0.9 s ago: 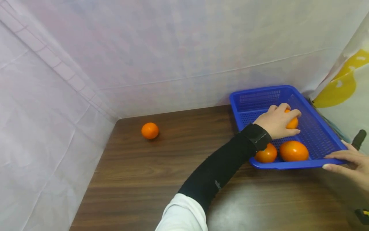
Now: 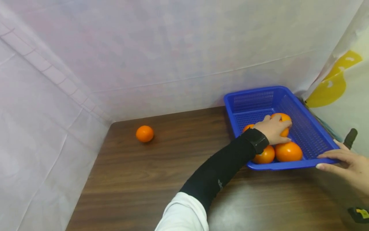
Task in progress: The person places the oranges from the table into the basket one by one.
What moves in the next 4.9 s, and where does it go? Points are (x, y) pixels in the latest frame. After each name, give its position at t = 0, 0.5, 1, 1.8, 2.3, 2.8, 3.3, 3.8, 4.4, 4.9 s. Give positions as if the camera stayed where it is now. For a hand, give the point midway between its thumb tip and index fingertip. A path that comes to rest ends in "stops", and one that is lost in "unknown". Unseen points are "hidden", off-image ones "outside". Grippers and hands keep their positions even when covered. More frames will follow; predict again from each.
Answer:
large orange: (279, 130) (277, 131) (276, 132) (275, 136) stops
left hand: (290, 133) (288, 133) (287, 133) (284, 134) (285, 131) (286, 119) (282, 115) (265, 113) (241, 116) (230, 119)

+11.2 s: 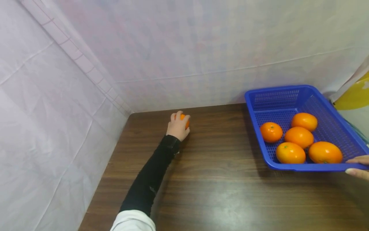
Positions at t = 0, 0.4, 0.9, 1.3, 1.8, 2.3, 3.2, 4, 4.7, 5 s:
small orange: (182, 122) (186, 122) (194, 121) (205, 120) (219, 117) (229, 115) (250, 110) (266, 108) (268, 112) (268, 113)
left hand: (187, 122) (192, 122) (200, 122) (211, 120) (225, 119) (235, 117) (256, 113) (273, 111) (277, 115) (277, 116)

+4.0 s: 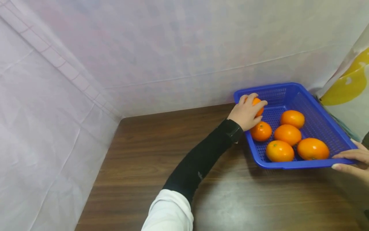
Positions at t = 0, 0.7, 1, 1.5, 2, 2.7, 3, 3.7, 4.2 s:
small orange: (255, 107) (258, 111) (258, 112) (258, 114) (258, 115) (258, 119) stops
left hand: (262, 110) (266, 114) (266, 115) (266, 116) (266, 117) (266, 120) (268, 118) (255, 110) (245, 120)

